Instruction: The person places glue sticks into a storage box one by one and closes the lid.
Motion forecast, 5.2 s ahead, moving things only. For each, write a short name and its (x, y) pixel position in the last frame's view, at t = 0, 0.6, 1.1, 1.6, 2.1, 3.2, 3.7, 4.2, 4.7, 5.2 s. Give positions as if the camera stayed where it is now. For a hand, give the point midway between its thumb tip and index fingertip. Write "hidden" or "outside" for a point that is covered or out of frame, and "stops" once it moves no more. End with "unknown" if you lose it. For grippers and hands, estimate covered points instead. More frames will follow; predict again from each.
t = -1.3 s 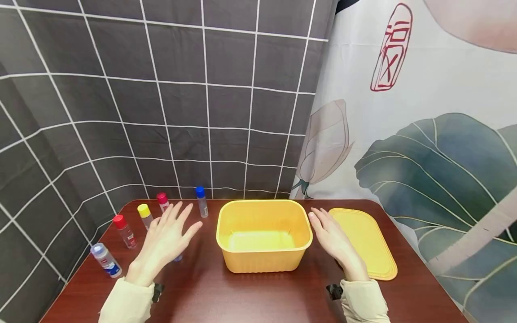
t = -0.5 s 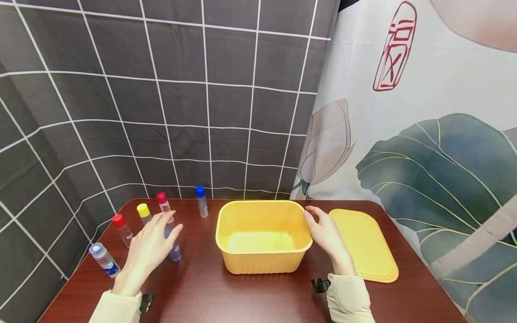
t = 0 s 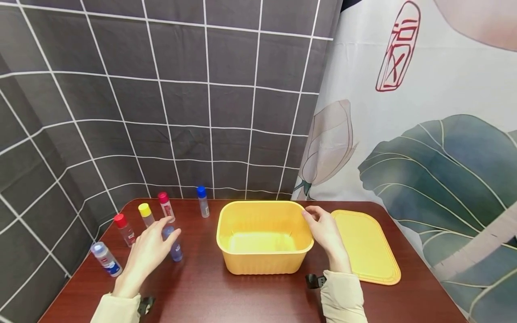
glue stick with light blue cap: (174, 246) (174, 246) (174, 245) (173, 243) (173, 232) (211, 200) (241, 199) (270, 211) (279, 219) (285, 224)
left hand: (179, 225) (176, 231) (174, 234) (174, 232) (174, 219) (216, 188) (248, 189) (278, 203) (288, 214) (293, 220)

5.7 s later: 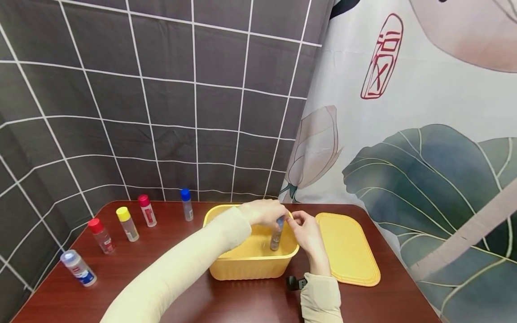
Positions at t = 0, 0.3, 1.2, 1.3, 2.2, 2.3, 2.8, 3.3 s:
left hand: (286, 228) (285, 228) (289, 230) (290, 229) (269, 216) (262, 216) (216, 224) (157, 222)

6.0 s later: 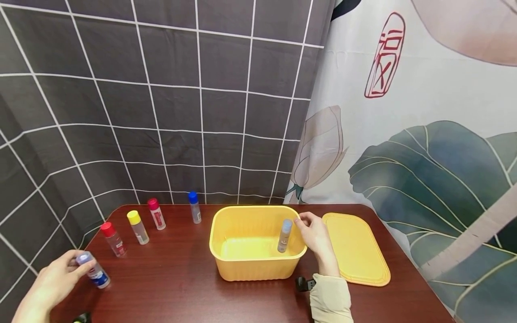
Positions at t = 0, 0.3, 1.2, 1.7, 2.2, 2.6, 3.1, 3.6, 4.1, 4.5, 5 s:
clear-capped glue stick with blue label: (94, 270) (96, 268) (119, 255) (124, 252) (139, 247) (157, 234) (184, 220) (218, 215) (244, 216) (255, 220) (265, 223)
left hand: (91, 261) (95, 258) (119, 245) (124, 243) (139, 239) (157, 228) (188, 215) (224, 212) (252, 213) (264, 216) (271, 220)

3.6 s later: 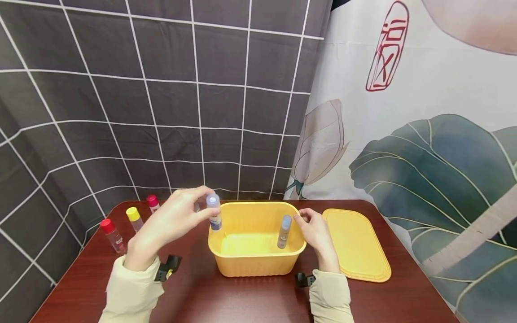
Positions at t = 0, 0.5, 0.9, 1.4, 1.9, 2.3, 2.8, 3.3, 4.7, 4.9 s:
clear-capped glue stick with blue label: (214, 213) (242, 214) (253, 218) (264, 220) (271, 226) (273, 230) stops
left hand: (221, 210) (250, 211) (263, 214) (270, 217) (276, 220) (278, 223) (278, 224) (280, 226) (227, 207) (209, 211)

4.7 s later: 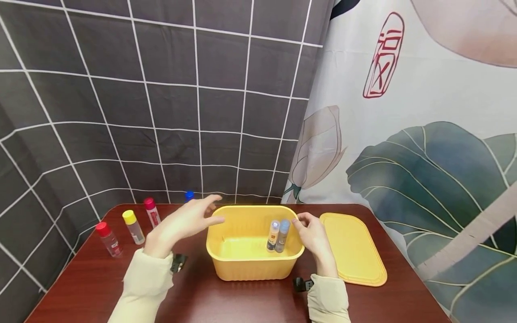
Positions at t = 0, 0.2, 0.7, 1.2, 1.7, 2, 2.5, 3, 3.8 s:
glue stick with red cap: (109, 240) (109, 240) (109, 240) (109, 240) (109, 240) (109, 240) (111, 242) (110, 243) (124, 233)
left hand: (226, 210) (207, 214) (162, 215) (125, 217) (112, 223) (105, 227) (104, 230) (104, 230) (117, 221)

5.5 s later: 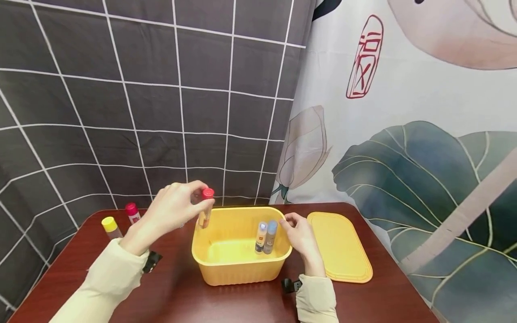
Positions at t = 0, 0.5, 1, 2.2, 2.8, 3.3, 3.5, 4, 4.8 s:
glue stick with red cap: (206, 208) (236, 220) (244, 224) (250, 237) stops
left hand: (214, 200) (243, 211) (250, 219) (254, 230) (256, 231) (256, 221) (252, 215) (218, 207) (166, 212)

